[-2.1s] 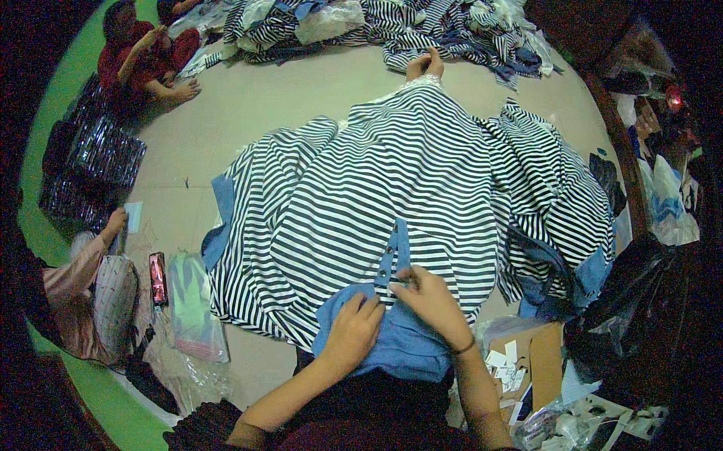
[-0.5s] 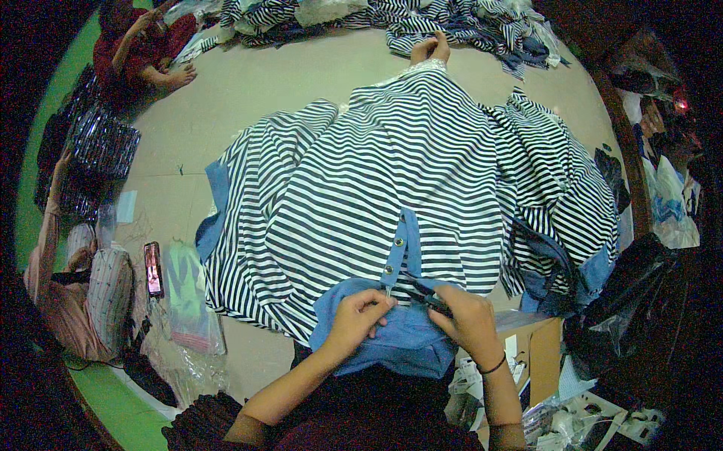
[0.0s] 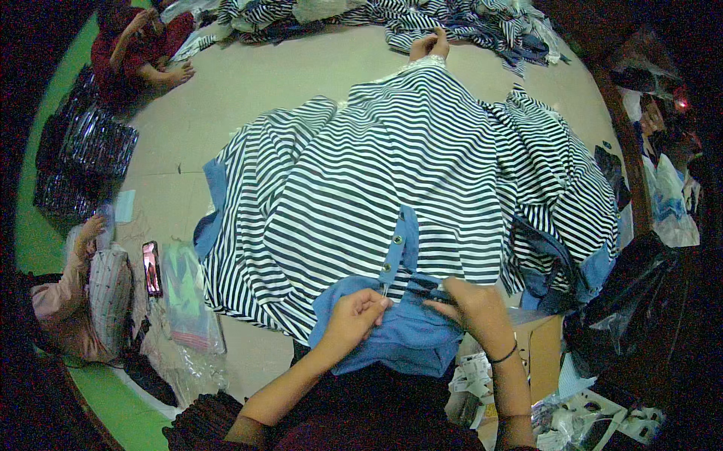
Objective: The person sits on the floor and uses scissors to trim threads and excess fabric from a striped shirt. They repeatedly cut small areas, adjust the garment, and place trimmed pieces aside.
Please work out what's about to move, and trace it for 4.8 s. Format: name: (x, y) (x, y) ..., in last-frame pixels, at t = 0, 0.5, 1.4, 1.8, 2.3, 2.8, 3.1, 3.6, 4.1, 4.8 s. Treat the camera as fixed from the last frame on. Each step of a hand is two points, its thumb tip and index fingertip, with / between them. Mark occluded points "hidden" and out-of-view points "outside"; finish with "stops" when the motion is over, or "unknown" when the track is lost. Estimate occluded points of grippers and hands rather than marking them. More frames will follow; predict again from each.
black thread snips: (432, 294) (409, 296) (406, 289) (443, 273) (447, 278) (445, 277) (427, 278) (420, 273) (433, 290) (436, 281)
left hand: (386, 301)/(391, 306) (388, 301)/(391, 308) (378, 308)/(378, 319) (270, 397)/(272, 393) (402, 281)/(394, 258) (400, 286)/(391, 284) (396, 285)/(387, 285) (394, 287)/(389, 286) (392, 296)/(389, 297) (318, 339)/(316, 341)
right hand: (431, 308)/(452, 296) (417, 309)/(430, 296) (415, 305)/(431, 292) (436, 286)/(455, 276) (437, 289)/(451, 283) (435, 291)/(450, 288) (424, 293)/(447, 286) (417, 284)/(438, 281) (429, 301)/(452, 294) (430, 292)/(452, 287)

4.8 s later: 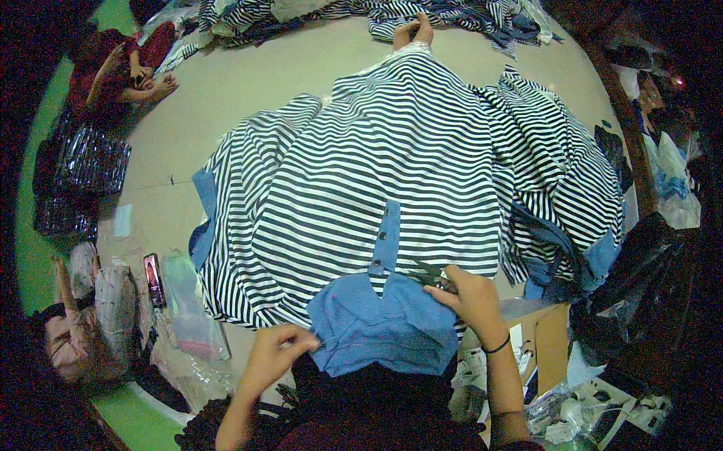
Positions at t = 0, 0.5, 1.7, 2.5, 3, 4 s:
black thread snips: (433, 277) (426, 246) (420, 231) (419, 227) (414, 241) (409, 222)
left hand: (314, 343)/(313, 344) (263, 387)/(257, 381) (325, 310)/(321, 291) (398, 234)/(394, 227) (386, 223)/(383, 223) (384, 203)/(382, 201)
right hand: (427, 290)/(450, 282) (419, 260)/(443, 254) (417, 243)/(435, 240) (411, 237)/(431, 237) (410, 251)/(432, 252) (404, 231)/(423, 235)

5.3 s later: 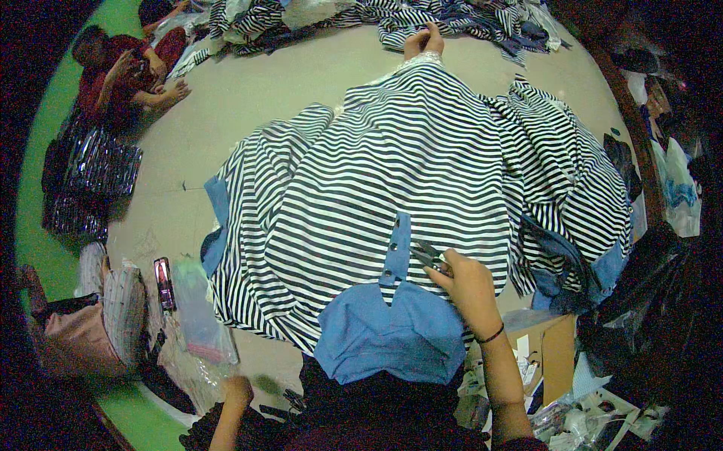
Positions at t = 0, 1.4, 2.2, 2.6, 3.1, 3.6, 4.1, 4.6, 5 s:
black thread snips: (432, 258) (426, 256) (420, 272) (450, 266) (497, 309) hidden hidden hidden hidden
left hand: (247, 389)/(244, 387) (403, 268)/(397, 259) (393, 257)/(389, 254) (360, 284)/(356, 281) (276, 365)/(268, 363) (351, 340)/(345, 326) (353, 349)/(346, 332) (371, 342)/(369, 331) (384, 376)/(390, 362)
right hand: (426, 270)/(448, 266) (418, 267)/(439, 263) (418, 282)/(439, 281) (445, 278)/(464, 281) (488, 313)/(500, 321) (415, 329)/(413, 306) (407, 349)/(421, 342) (409, 331)/(412, 317) (400, 241)/(416, 230)

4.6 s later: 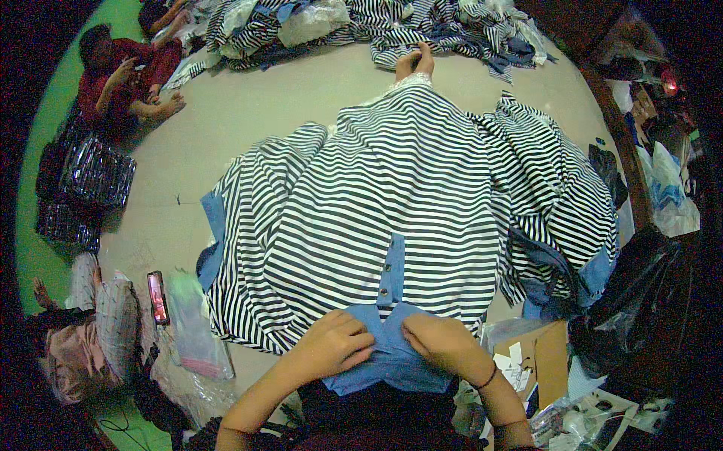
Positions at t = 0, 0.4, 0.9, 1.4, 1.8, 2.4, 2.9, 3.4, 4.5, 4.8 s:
left hand: (369, 353)/(366, 343) (382, 386)/(387, 372) (389, 247)/(385, 238) (390, 248)/(388, 244) (379, 241)/(382, 238) (385, 245)/(385, 242) (390, 242)/(388, 239) (386, 242)/(382, 242) (382, 262)/(383, 259) (385, 266)/(384, 263)
right hand: (405, 341)/(407, 328) (394, 256)/(409, 245) (402, 251)/(404, 245) (403, 247)/(401, 248) (398, 248)/(396, 248) (398, 251)/(403, 244) (400, 246)/(397, 247) (390, 251)/(396, 249) (392, 270)/(400, 262) (393, 271)/(396, 267)

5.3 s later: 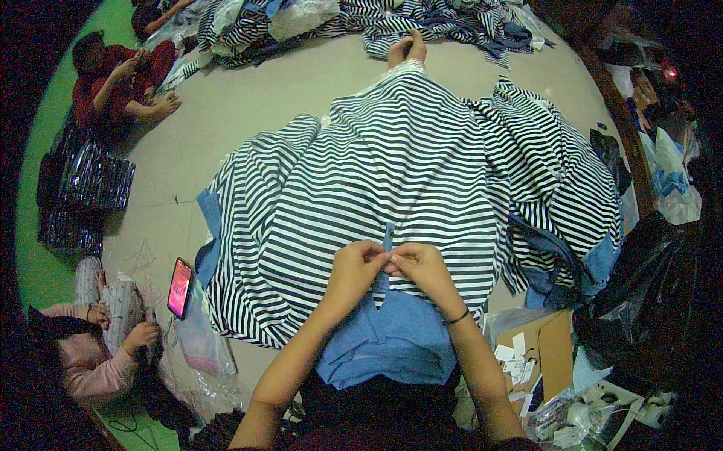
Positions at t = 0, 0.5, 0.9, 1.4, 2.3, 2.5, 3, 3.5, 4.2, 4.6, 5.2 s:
striped shirt with blue collar and lace hem: (384, 218) (383, 218) (383, 218) (385, 219) (385, 217) (385, 217) (385, 218) (387, 218) (389, 210) (395, 199) (392, 213)
left hand: (384, 254)/(382, 252) (378, 253)/(372, 254) (378, 253)/(372, 254) (379, 266)/(378, 263) (380, 283)/(380, 280) (381, 281)/(379, 276) (377, 279)/(375, 279) (364, 340)/(366, 312) (329, 320)/(313, 309) (259, 272)/(282, 262) (304, 336)/(331, 325)
right hand: (391, 256)/(387, 257) (387, 260)/(387, 257) (388, 257)/(388, 257) (387, 283)/(396, 273) (391, 286)/(390, 282) (387, 287)/(390, 284) (388, 284)/(390, 282) (412, 338)/(411, 313) (448, 323)/(448, 325) (509, 285)/(505, 275) (452, 338)/(448, 324)

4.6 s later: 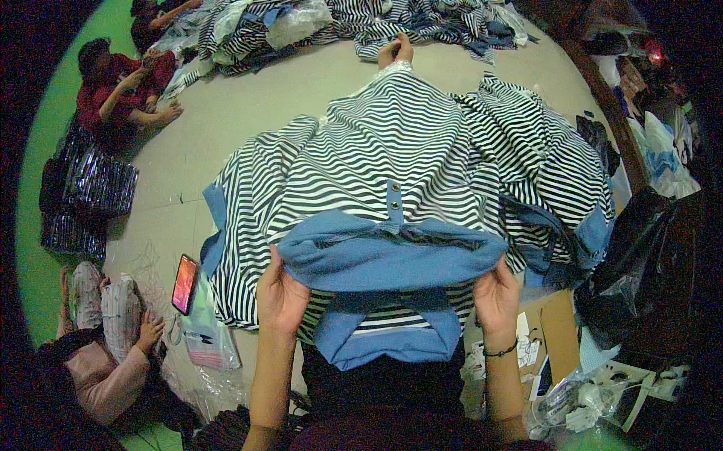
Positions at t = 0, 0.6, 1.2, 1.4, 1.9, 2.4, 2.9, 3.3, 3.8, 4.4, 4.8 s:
striped shirt with blue collar and lace hem: (390, 180) (387, 195) (389, 189) (387, 207) (388, 212) (385, 203) (385, 201) (384, 209) (387, 190) (380, 208) (381, 209)
black thread snips: hidden hidden hidden hidden hidden hidden hidden hidden (506, 301) (444, 235) (412, 256)
left hand: (264, 249)/(286, 239) (308, 317)/(334, 303) (294, 270)/(312, 257) (281, 337)/(305, 320) (316, 360)/(340, 346) (337, 322)/(330, 281) (323, 130)/(313, 120) (323, 123)/(320, 130) (348, 122)/(347, 105) (391, 293)/(391, 285) (375, 276)/(388, 258)
right hand: (504, 254)/(499, 244) (454, 313)/(449, 297) (476, 302)/(484, 298) (476, 346)/(476, 339) (457, 362)/(430, 344) (419, 322)/(416, 284) (484, 309)/(491, 298) (482, 300)/(482, 299) (496, 305)/(512, 297) (433, 241)/(431, 237) (403, 267)/(407, 252)

